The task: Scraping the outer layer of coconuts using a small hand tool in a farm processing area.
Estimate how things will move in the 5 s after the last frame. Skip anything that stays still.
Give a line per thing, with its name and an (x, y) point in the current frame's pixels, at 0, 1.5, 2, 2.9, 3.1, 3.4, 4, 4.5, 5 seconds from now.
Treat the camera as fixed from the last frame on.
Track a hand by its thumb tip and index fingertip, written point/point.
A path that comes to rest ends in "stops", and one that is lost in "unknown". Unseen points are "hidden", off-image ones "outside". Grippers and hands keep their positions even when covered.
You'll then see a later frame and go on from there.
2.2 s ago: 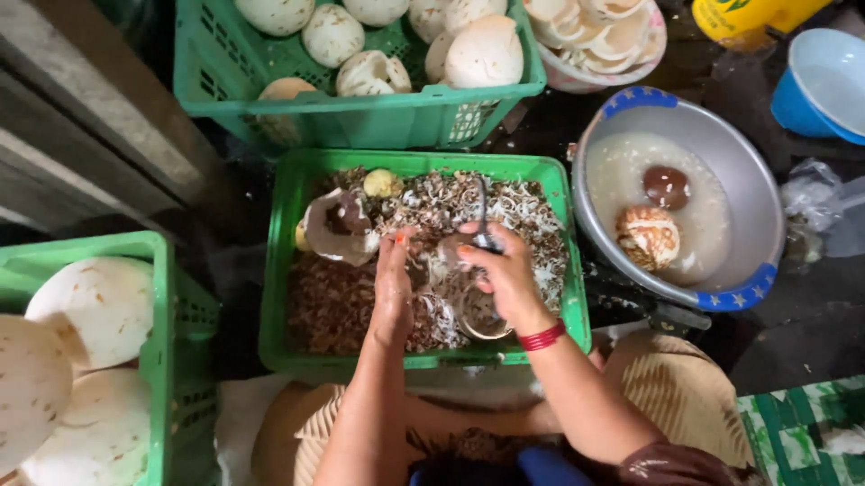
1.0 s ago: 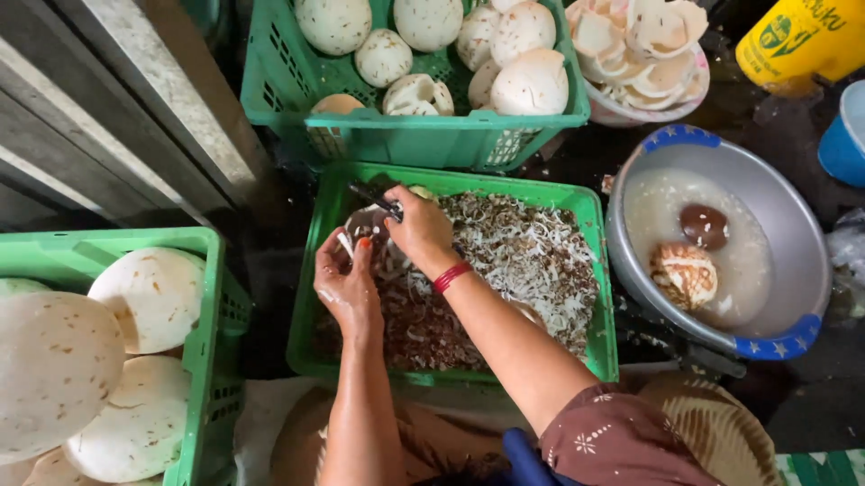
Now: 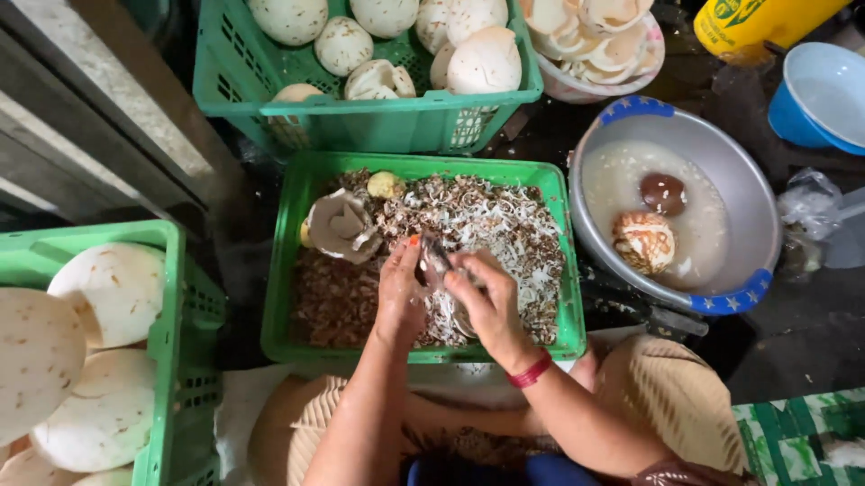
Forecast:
black-handled scraper: (453, 265) (452, 218) (429, 230) (432, 236) (445, 237) (438, 235) (451, 227) (430, 244) (409, 274)
brown-skinned coconut piece: (431, 263) (446, 269) (432, 279) (434, 284) (442, 280) (440, 280) (451, 284) (432, 280) (438, 271)
left hand: (414, 239)/(425, 239) (437, 248)/(440, 256) (431, 248)/(437, 258) (440, 257)/(441, 265) (434, 258)/(438, 268) (439, 250)/(439, 263) (444, 255)/(444, 265) (429, 257)/(434, 265) (443, 245)/(453, 249)
right hand: (444, 278)/(440, 263) (435, 232)/(438, 248) (424, 249)/(432, 265) (435, 256)/(434, 263) (436, 250)/(440, 269) (433, 249)/(438, 266) (444, 250)/(445, 260) (428, 261)/(437, 270) (423, 268)/(423, 278)

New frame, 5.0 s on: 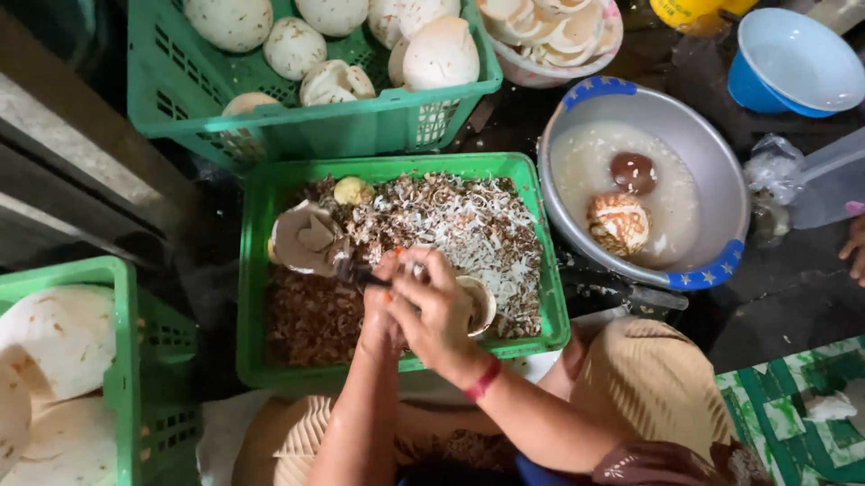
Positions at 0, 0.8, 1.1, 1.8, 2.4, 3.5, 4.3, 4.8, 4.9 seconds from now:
black-handled scraper: (378, 281) (391, 284) (376, 279) (408, 235) (393, 255) (444, 277) (435, 281) (420, 250) (370, 270)
brown-skinned coconut piece: (408, 274) (410, 278) (407, 272) (414, 283) (403, 289) (381, 268) (386, 271) (395, 270) (393, 283)
left hand: (414, 245)/(425, 247) (406, 240)/(417, 247) (416, 246)/(423, 256) (416, 247)/(418, 259) (403, 252)/(412, 263) (365, 243)/(371, 259) (371, 246)/(376, 262) (383, 242)/(390, 254) (391, 241)/(396, 253)
right hand: (391, 273)/(393, 283) (396, 270)/(393, 282) (391, 277)/(395, 279) (409, 255)/(416, 269) (393, 270)/(402, 277) (446, 288)/(446, 280) (439, 291)/(443, 283) (417, 264)/(411, 261) (385, 264)/(390, 272)

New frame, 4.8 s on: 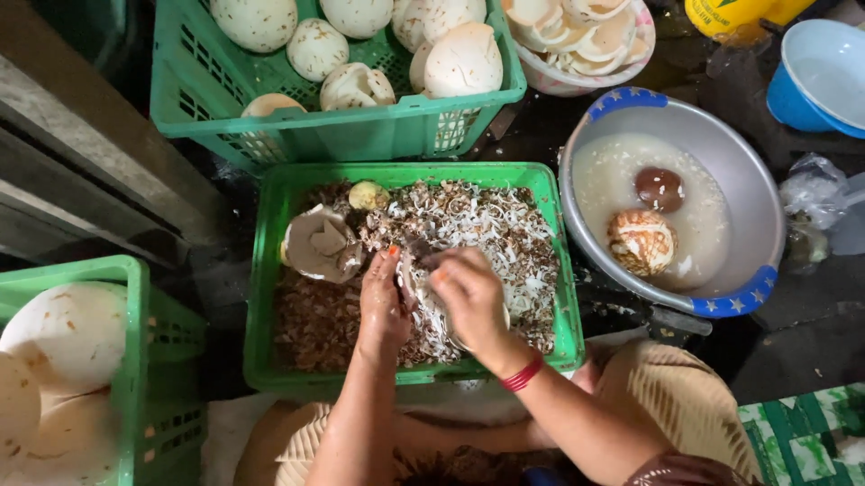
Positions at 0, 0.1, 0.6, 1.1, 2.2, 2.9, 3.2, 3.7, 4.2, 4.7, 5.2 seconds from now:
black-handled scraper: (435, 262) (384, 280) (387, 277) (418, 252) (432, 254) (428, 260) (427, 259) (424, 258) (424, 259) (430, 260) (378, 281)
brown-skinned coconut piece: (408, 279) (406, 293) (415, 294) (424, 295) (412, 279) (393, 276) (393, 276) (395, 274) (399, 275) (394, 268) (415, 274)
left hand: (398, 250)/(404, 263) (407, 250)/(410, 263) (412, 252)/(416, 266) (417, 263)/(422, 275) (399, 251)/(406, 256) (377, 249)/(383, 261) (375, 253)/(382, 266) (376, 249)/(380, 266) (378, 252)/(381, 267) (374, 252)/(376, 261) (398, 252)/(409, 259)
right hand: (432, 276)/(425, 273) (399, 275)/(403, 283) (398, 271)/(397, 286) (418, 266)/(424, 278) (444, 264)/(446, 265) (435, 266)/(438, 264) (436, 268)/(440, 263) (434, 269)/(439, 264) (436, 269)/(440, 266) (441, 268)/(442, 266) (392, 278)/(394, 294)

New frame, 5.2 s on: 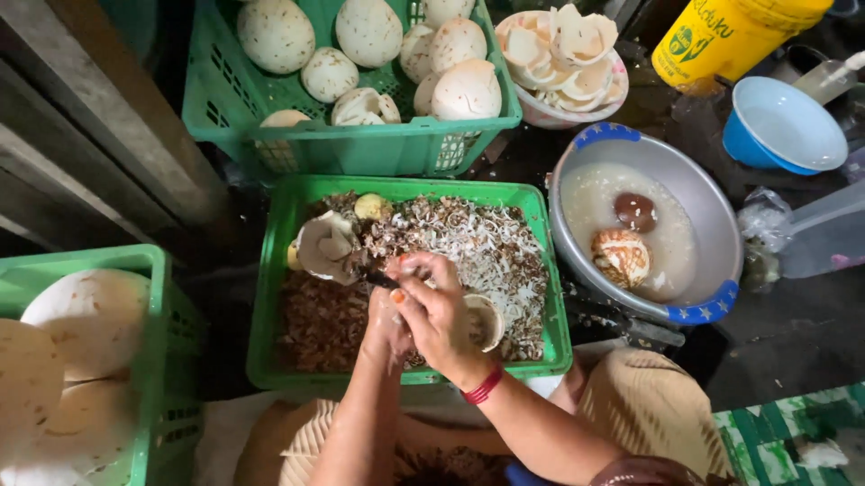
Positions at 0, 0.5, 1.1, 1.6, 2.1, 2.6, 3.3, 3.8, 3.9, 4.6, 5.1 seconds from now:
black-handled scraper: (387, 281) (425, 264) (383, 299) (417, 256) (415, 254) (393, 286) (422, 248) (420, 247) (400, 268) (439, 282) (450, 237)
brown-skinned coconut piece: (416, 281) (421, 293) (420, 287) (420, 291) (425, 295) (417, 282) (426, 298) (429, 296) (421, 294) (410, 278) (433, 276)
left hand: (401, 260)/(410, 267) (418, 264)/(419, 276) (420, 266)/(429, 270) (413, 261)/(423, 269) (417, 269)/(426, 278) (413, 264)/(423, 273) (425, 267)/(443, 266) (422, 259)/(438, 273) (416, 256)/(434, 269) (383, 262)/(388, 253) (402, 258)/(414, 275)
right hand: (401, 277)/(401, 293) (426, 269)/(425, 272) (406, 284)/(407, 290) (413, 270)/(418, 278) (414, 269)/(415, 275) (403, 286)/(405, 288) (419, 267)/(417, 275) (424, 267)/(428, 280) (421, 278)/(426, 286) (429, 280)/(426, 287) (438, 257)/(438, 246)

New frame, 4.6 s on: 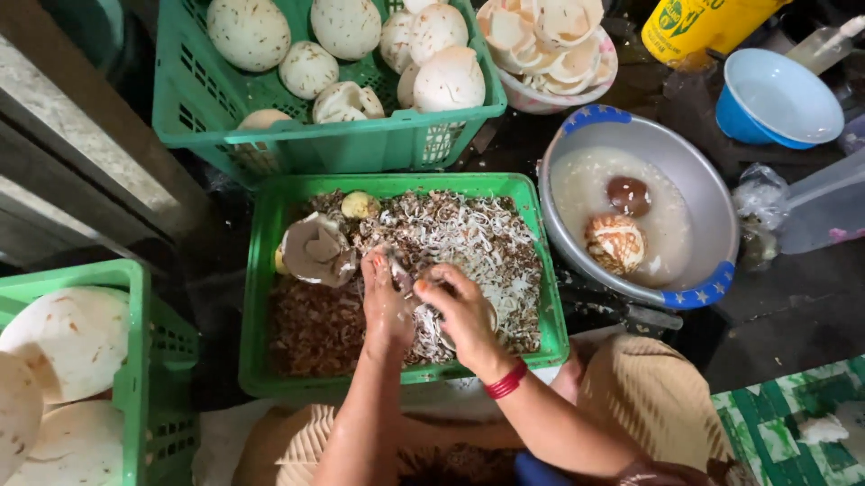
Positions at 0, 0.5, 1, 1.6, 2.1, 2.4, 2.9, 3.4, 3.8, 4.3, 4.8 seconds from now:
black-handled scraper: (430, 281) (439, 234) (424, 227) (413, 236) (417, 226) (419, 222) (423, 230) (403, 243) (407, 233) (419, 225) (391, 251)
brown-skinned coconut piece: (401, 277) (424, 274) (415, 283) (415, 289) (419, 289) (420, 288) (420, 293) (408, 292) (409, 288) (418, 289) (406, 295)
left hand: (372, 262)/(378, 253) (392, 257)/(404, 274) (398, 261)/(404, 276) (405, 266)/(412, 275) (403, 260)/(410, 275) (404, 261)/(411, 275) (403, 264)/(411, 275) (400, 260)/(402, 271) (401, 265)/(404, 278) (400, 264)/(409, 281) (393, 254)/(399, 275)
right hand: (419, 279)/(417, 286) (428, 255)/(427, 243) (415, 252)/(413, 263) (414, 253)/(411, 258) (412, 244)/(411, 252) (414, 249)/(412, 259) (409, 250)/(407, 262) (401, 259)/(402, 268) (405, 258)/(408, 266) (411, 252)/(414, 260) (399, 268)/(401, 278)

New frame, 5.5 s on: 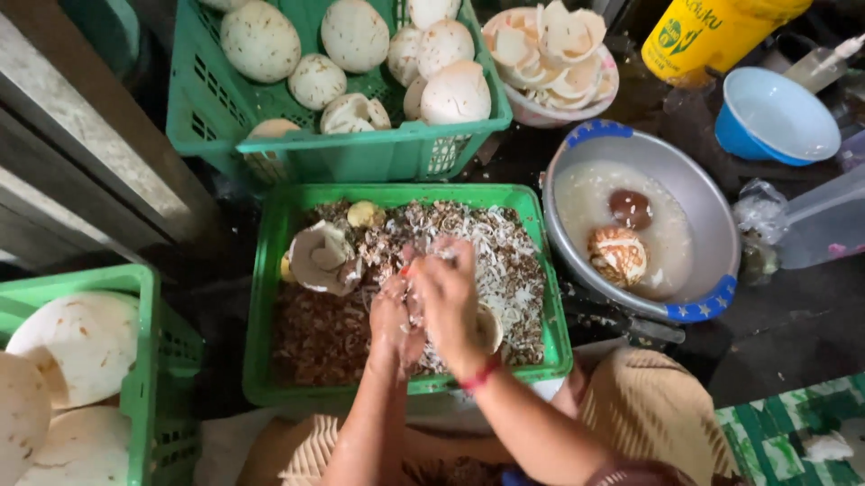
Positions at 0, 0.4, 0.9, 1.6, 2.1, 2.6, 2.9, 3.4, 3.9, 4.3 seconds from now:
black-handled scraper: (412, 254) (380, 274) (381, 289) (403, 262) (384, 303) (417, 257) (400, 265) (405, 253) (405, 262) (400, 254)
left hand: (407, 286)/(412, 284) (400, 265)/(411, 276) (406, 266)/(419, 284) (414, 265)/(420, 280) (403, 286)/(406, 290) (419, 271)/(428, 279) (410, 266)/(415, 284) stops
right hand: (408, 264)/(407, 275) (399, 289)/(397, 285) (411, 285)/(416, 299) (407, 280)/(408, 290) (397, 294)/(395, 291) (410, 267)/(408, 257) (410, 276)/(410, 284) (410, 272)/(413, 278) (407, 274)/(411, 286) (404, 278)/(403, 273)

